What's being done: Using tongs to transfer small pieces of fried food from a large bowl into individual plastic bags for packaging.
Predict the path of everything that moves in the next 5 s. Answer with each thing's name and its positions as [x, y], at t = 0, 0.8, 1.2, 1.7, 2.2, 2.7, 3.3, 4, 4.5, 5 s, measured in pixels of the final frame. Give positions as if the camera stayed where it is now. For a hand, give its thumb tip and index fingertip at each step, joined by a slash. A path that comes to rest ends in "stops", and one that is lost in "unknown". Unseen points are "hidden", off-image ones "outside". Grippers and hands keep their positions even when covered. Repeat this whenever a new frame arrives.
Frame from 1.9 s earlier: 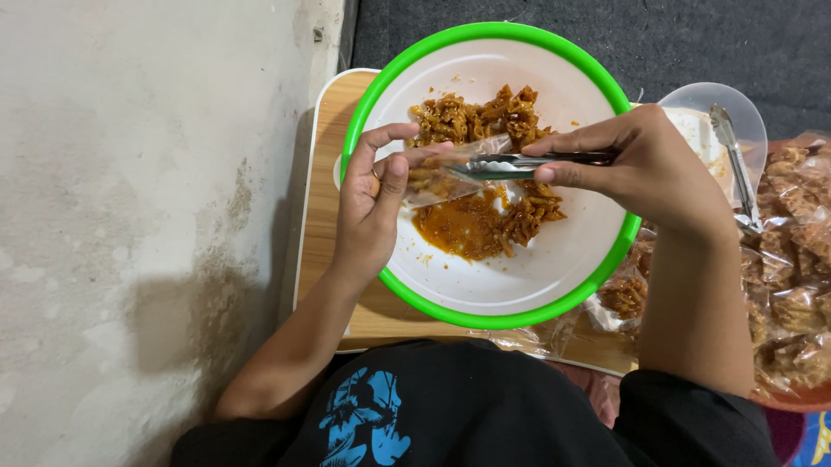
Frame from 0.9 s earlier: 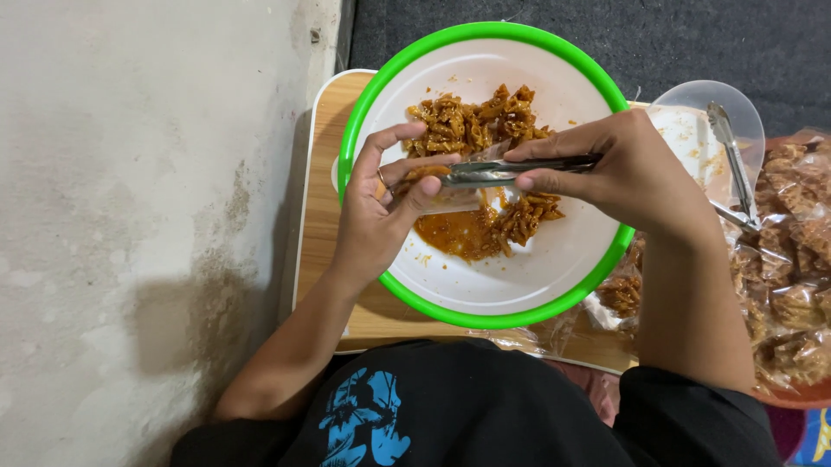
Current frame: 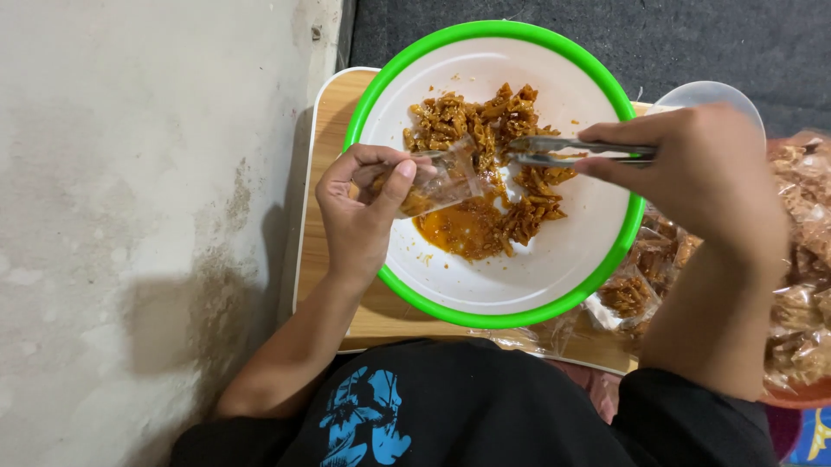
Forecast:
metal tongs: [584, 152] [554, 150] [541, 150] [619, 126] [565, 143] [577, 144] [547, 162] [565, 163] [603, 135] [511, 161]
small clear plastic bag: [431, 180] [432, 162] [430, 149] [447, 150] [452, 161] [454, 160] [456, 170] [451, 171] [447, 160] [428, 146]
left hand: [413, 164]/[406, 165] [400, 161]/[381, 122] [408, 160]/[383, 117] [414, 161]/[388, 111] [421, 172]/[399, 112] [420, 169]/[399, 111] [428, 177]/[412, 118] [429, 174]/[415, 121] [414, 164]/[393, 117] [388, 156]/[364, 117]
right hand: [585, 162]/[592, 133] [549, 164]/[535, 167] [553, 150]/[555, 153] [622, 142]/[627, 114] [578, 158]/[573, 128] [588, 165]/[591, 126] [554, 184]/[542, 146] [573, 184]/[560, 155] [606, 149]/[598, 115] [508, 175]/[520, 156]

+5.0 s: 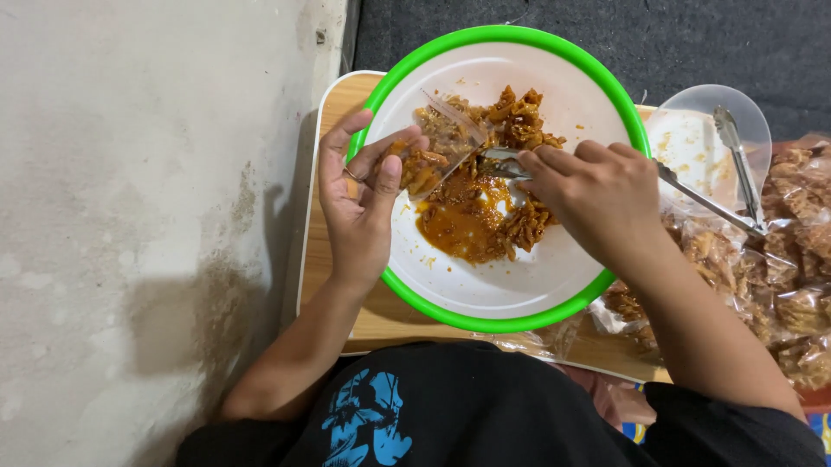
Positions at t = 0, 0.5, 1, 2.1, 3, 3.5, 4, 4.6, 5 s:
metal tongs: [517, 165] [506, 164] [510, 166] [496, 131] [526, 121] [604, 98] [579, 142] [544, 162] [530, 182]
small clear plastic bag: [435, 150] [434, 150] [437, 149] [432, 152] [434, 148] [439, 146] [444, 155] [455, 169] [447, 183]
left hand: [396, 160]/[371, 121] [396, 162]/[373, 125] [397, 160]/[375, 124] [393, 160]/[374, 123] [393, 159]/[374, 124] [401, 159]/[380, 122] [411, 168]/[389, 120] [436, 182]/[419, 122] [437, 176]/[426, 142]
right hand: [514, 179]/[526, 159] [512, 168]/[519, 162] [511, 178]/[518, 162] [510, 142]/[504, 122] [521, 129]/[529, 109] [604, 113]/[612, 87] [586, 159]/[585, 125] [550, 184]/[542, 146] [539, 209]/[533, 164]

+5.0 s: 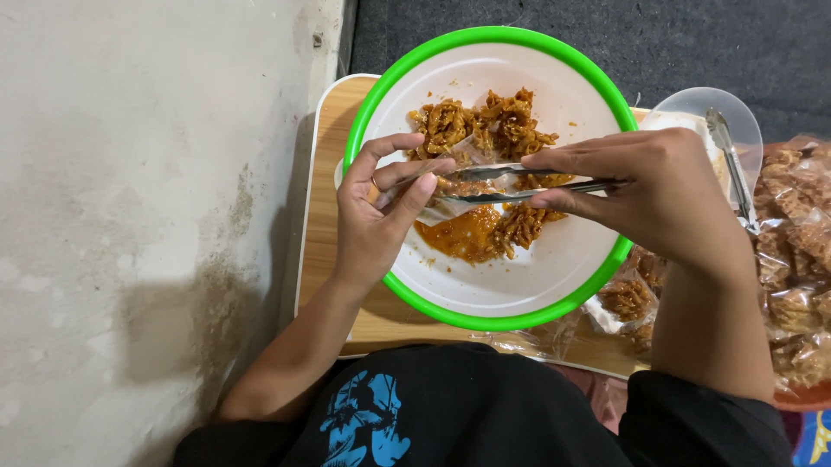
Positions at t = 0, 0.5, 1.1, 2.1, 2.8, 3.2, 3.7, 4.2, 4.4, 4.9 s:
metal tongs: [526, 184] [529, 201] [555, 186] [431, 181] hidden hidden [495, 124] [542, 121] [545, 128] [558, 140]
small clear plastic bag: [444, 185] [454, 195] [447, 188] [396, 155] [400, 158] [400, 159] [402, 154] [401, 154] [402, 154] [410, 154]
left hand: [434, 179]/[423, 145] [440, 187]/[422, 150] [426, 170]/[431, 162] [361, 156]/[363, 144] [364, 156]/[367, 145] [365, 156]/[368, 145] [367, 154]/[371, 147] stops
right hand: [535, 211]/[529, 166] [521, 219]/[532, 185] [558, 204]/[567, 173] [453, 173]/[457, 169] [459, 174]/[452, 186] [455, 167]/[449, 173] [503, 129]/[502, 113] [537, 137]/[543, 112] [540, 145]/[546, 120] [548, 155]/[567, 126]

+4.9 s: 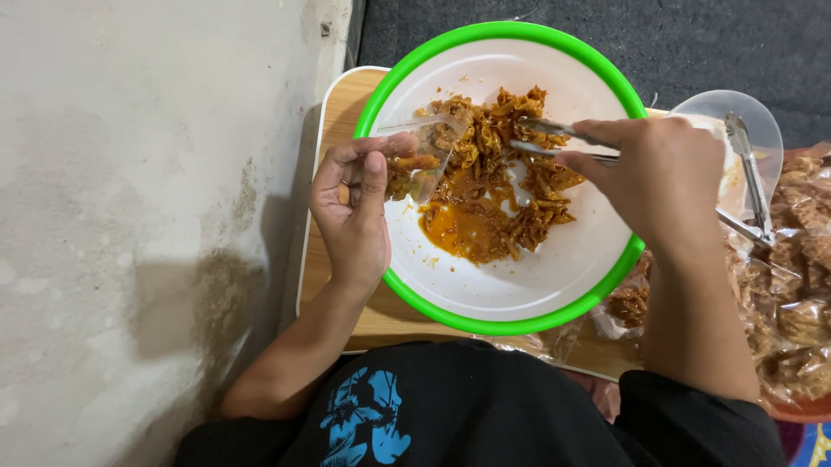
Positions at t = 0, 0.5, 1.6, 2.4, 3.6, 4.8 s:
metal tongs: [571, 143] [562, 128] [588, 128] [576, 150] [580, 154] [558, 174]
small clear plastic bag: [418, 158] [422, 160] [434, 157] [453, 173] stops
left hand: [378, 157]/[385, 149] [381, 157]/[388, 148] [403, 155]/[405, 155] [427, 165]/[429, 170] [436, 173]/[437, 177] [431, 169]/[435, 161]
right hand: [559, 158]/[581, 128] [556, 137]/[572, 111] [585, 141]/[591, 120] [590, 164]/[575, 132] [591, 179]/[575, 136] [556, 189]/[561, 154]

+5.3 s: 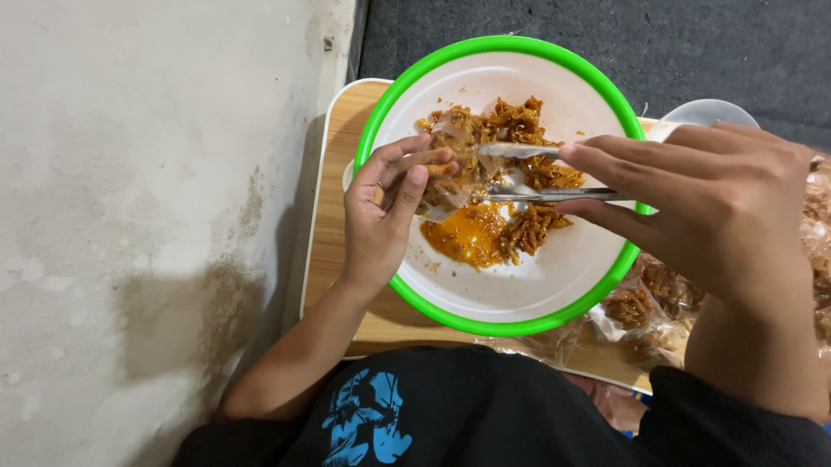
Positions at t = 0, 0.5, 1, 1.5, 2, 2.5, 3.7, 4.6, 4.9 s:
metal tongs: [565, 175] [642, 148] [614, 189] [639, 194] stops
small clear plastic bag: [451, 169] [447, 162] [457, 179] [495, 203] [483, 194] [498, 196] [510, 195] [515, 183] [512, 179]
left hand: [425, 170]/[428, 141] [421, 167]/[424, 131] [440, 172]/[445, 165] [493, 197]/[494, 168] [481, 196]/[485, 168] [484, 189]/[488, 182] [489, 190]/[488, 182] [485, 187]/[477, 183] [478, 191]/[475, 195]
right hand: [555, 196]/[574, 157] [624, 188]/[663, 134] [587, 221]/[609, 148] [500, 165]/[506, 167] [501, 153]/[504, 166] [600, 120]/[601, 128] [503, 229]/[503, 196] [556, 184]/[556, 191] [570, 188]/[565, 200]

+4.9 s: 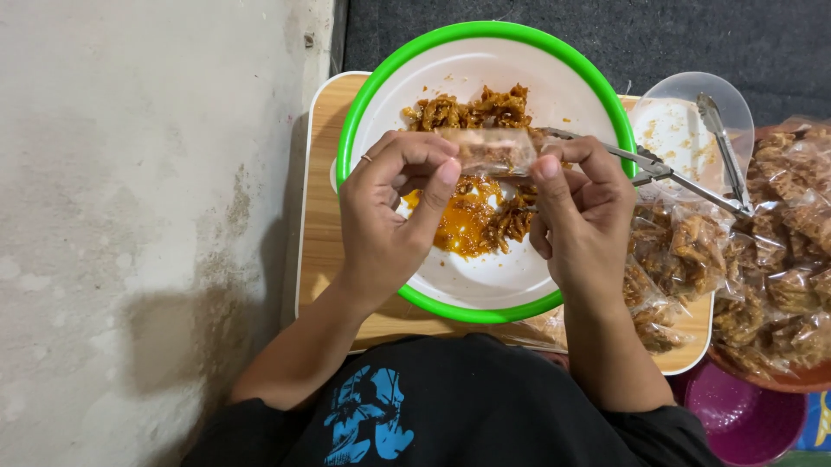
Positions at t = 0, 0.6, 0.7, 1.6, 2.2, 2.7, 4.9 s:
small clear plastic bag: [488, 153] [496, 154] [490, 152] [495, 166] [482, 167] [488, 178] hidden
left hand: [453, 166]/[452, 171] [447, 186]/[441, 195] [441, 188]/[431, 174] [454, 160]/[479, 128] [478, 183]/[474, 116] [462, 156]/[483, 144] [315, 223]/[300, 200]
right hand: [547, 160]/[544, 173] [541, 174]/[549, 198] [535, 175]/[543, 199] [548, 169]/[541, 179] [515, 178]/[518, 144] [534, 149]/[520, 160] unknown

